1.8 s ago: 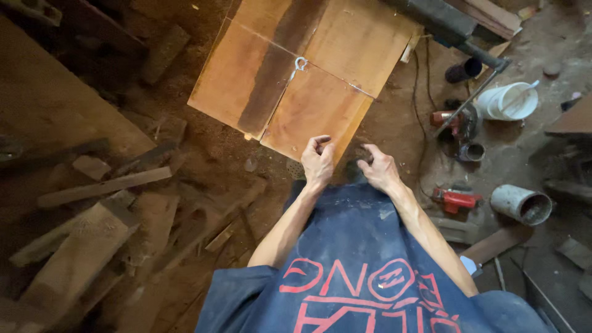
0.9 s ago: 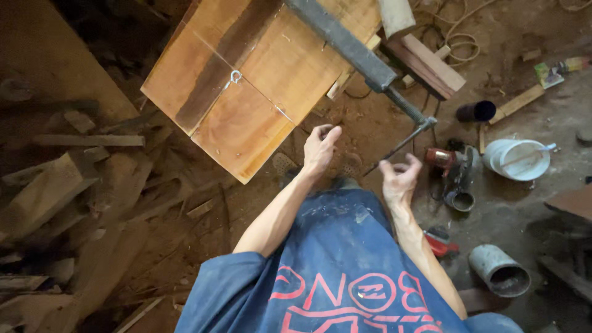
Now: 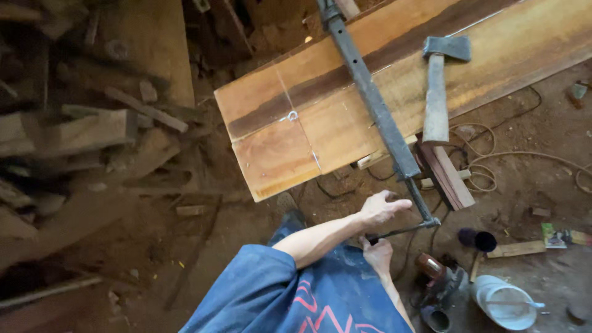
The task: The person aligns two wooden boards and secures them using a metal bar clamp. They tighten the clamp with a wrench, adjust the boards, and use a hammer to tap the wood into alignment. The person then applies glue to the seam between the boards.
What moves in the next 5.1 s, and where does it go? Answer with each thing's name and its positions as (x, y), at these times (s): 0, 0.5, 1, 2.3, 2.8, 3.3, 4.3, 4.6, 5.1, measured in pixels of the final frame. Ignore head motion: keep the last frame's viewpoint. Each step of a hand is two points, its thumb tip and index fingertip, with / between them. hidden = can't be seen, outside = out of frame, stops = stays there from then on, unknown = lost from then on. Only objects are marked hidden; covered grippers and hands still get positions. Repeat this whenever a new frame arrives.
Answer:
metal bar clamp: (365, 85) (365, 85) (365, 85) (365, 85) (365, 85) (365, 85) (405, 100) (396, 92) (375, 84)
metal handle rod with bolt head: (400, 231) (416, 233) (438, 230) (418, 225) (459, 253) (451, 229) (511, 204) (498, 194) (481, 195)
pale wooden block with holes: (381, 154) (381, 154) (381, 154) (409, 156) (421, 146) (405, 149) (388, 192) (388, 204) (371, 53)
left hand: (409, 204)/(393, 198) (384, 191)/(374, 189) (361, 172)/(365, 179) (381, 173)/(384, 183) (388, 166)/(386, 170) (387, 163)/(385, 168) (379, 196)/(364, 206) (363, 202)/(352, 202) (363, 71)/(365, 88)
right hand: (361, 236)/(370, 242) (390, 233)/(396, 229) (430, 230)/(439, 233) (373, 266)/(377, 260) (465, 246)/(440, 232) (466, 228)/(461, 229) (473, 223)/(492, 220) (466, 220)/(483, 214) (458, 221)/(476, 215)

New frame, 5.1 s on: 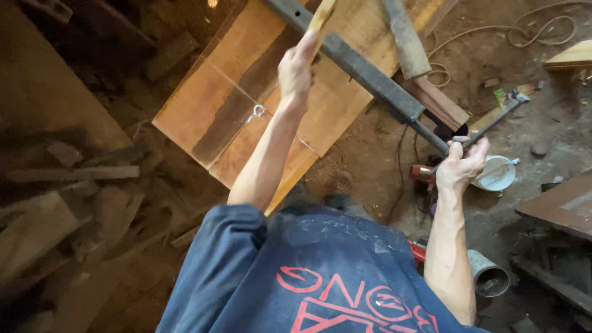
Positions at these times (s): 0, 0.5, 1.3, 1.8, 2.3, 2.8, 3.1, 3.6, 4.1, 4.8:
metal bar clamp: (344, 57) (342, 75) (310, 68) (297, 88) (286, 107) (292, 106) (293, 106) (297, 114) (304, 117) (300, 112)
metal handle rod with bolt head: (488, 126) (471, 149) (463, 158) (465, 174) (452, 194) (427, 216) (407, 221) (404, 211) (413, 212) (395, 207)
pale wooden block with holes: (321, 19) (351, 10) stops
left hand: (310, 36)/(315, 50) (354, 23)/outside (290, 31)/(288, 42) (274, 51)/(275, 62) (264, 68)/(265, 81) (287, 80)/(276, 92) (296, 96)/(275, 89) (343, 143)/(331, 142) (367, 156)/(343, 159) (368, 151)/(341, 156)
right hand: (457, 145)/(471, 133) (454, 156)/(466, 147) (442, 167)/(452, 163) (442, 179)/(446, 177) (420, 198)/(424, 195) (413, 204)/(418, 200) (415, 202)/(419, 197) (419, 195)/(424, 191) (403, 210)/(404, 205) (400, 217)/(391, 208)

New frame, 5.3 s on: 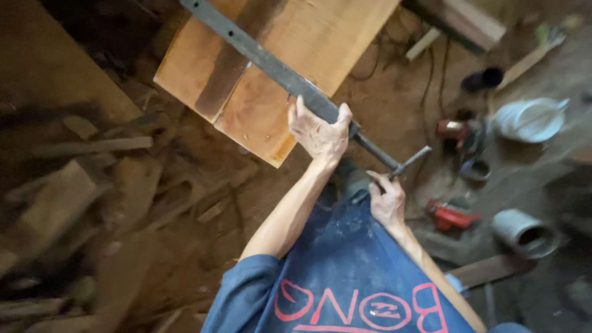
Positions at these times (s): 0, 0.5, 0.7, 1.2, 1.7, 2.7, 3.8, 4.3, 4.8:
metal bar clamp: (259, 57) (234, 58) (228, 63) (237, 59) (258, 63) (237, 58) (241, 71) (244, 70) (287, 127)
metal handle rod with bolt head: (405, 165) (378, 183) (384, 159) (391, 131) stops
left hand: (346, 108)/(303, 96) (306, 136)/(321, 101) (300, 131)/(315, 104) (305, 132)/(318, 114) (317, 138)/(327, 112) (321, 136)/(322, 119) (302, 130)/(314, 108) (322, 152)/(319, 115) (417, 248)/(404, 242)
right hand: (373, 184)/(369, 173) (371, 182)/(373, 168) (387, 177)/(370, 174) (350, 168)/(358, 153) (359, 162)/(365, 158) (356, 167)/(360, 161) (356, 170)/(362, 166) (362, 170)/(373, 161) (443, 207)/(446, 204)

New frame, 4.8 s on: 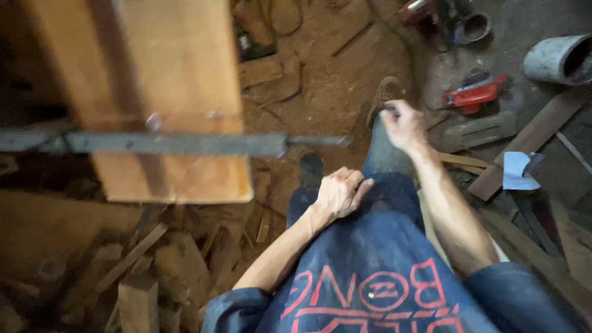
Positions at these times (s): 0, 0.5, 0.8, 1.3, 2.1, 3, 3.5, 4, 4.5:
metal handle rod with bolt head: (352, 40) (352, 40) (352, 40) (332, 74) (372, 94) (365, 160) (366, 153) (329, 152) (330, 162)
left hand: (370, 184)/(357, 187) (380, 91)/(364, 83) (356, 83)/(343, 81) (331, 113)/(323, 115) (341, 146)/(331, 138) (340, 161)/(342, 150) (344, 160)/(345, 152) (306, 162)/(298, 149) (256, 169)/(252, 157)
right hand: (383, 113)/(388, 104) (374, 86)/(374, 82) (345, 86)/(347, 75) (336, 73)/(334, 71) (363, 102)/(364, 98) (342, 174)/(350, 167) (344, 169)/(354, 164) (338, 160)/(342, 145) (206, 80)/(217, 58)

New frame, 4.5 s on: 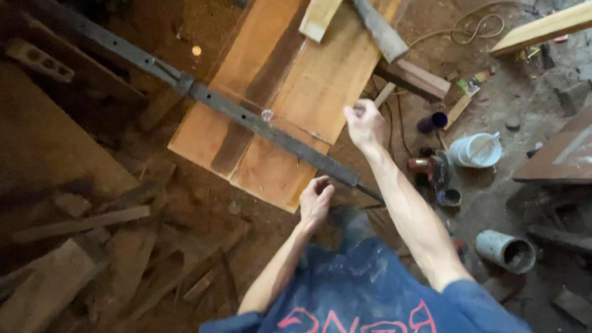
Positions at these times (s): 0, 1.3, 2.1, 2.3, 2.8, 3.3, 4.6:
metal bar clamp: (254, 123) (254, 123) (254, 123) (254, 123) (254, 123) (251, 140) (264, 143)
pale wooden block with holes: (320, 16) (309, 196) (325, 230) (321, 223) (320, 198) (324, 173) (329, 172)
left hand: (331, 187)/(327, 179) (293, 225)/(291, 212) (309, 236)/(302, 221) (309, 240)/(295, 233) (315, 235)/(304, 219) (319, 199)/(313, 173) (317, 197)/(320, 171)
right hand: (348, 109)/(359, 104) (346, 213)/(358, 198) (341, 240)/(348, 221) (337, 232)/(349, 222) (320, 209)/(318, 199) (320, 191)/(310, 186) (330, 186)/(317, 178)

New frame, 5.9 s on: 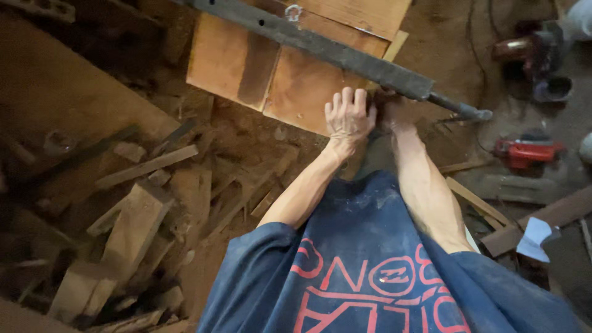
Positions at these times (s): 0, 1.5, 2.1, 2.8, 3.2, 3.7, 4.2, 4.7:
metal handle rod with bolt head: (458, 118) (454, 131) (483, 173) (451, 144) (536, 153) (471, 138) (558, 88) (494, 107)
pale wooden block with holes: (390, 54) (361, 104) stops
left hand: (372, 106)/(363, 98) (398, 41)/(397, 37) (399, 37)/(396, 37) (399, 47)/(399, 45) (396, 46)/(398, 40) (404, 49)/(402, 45) stops
right hand: (380, 87)/(380, 83) (420, 134)/(438, 136) (471, 188)/(483, 162) (452, 143)/(436, 139) (572, 185)/(543, 143) (475, 126)/(439, 132) (589, 99)/(581, 65) (498, 120)/(495, 102)

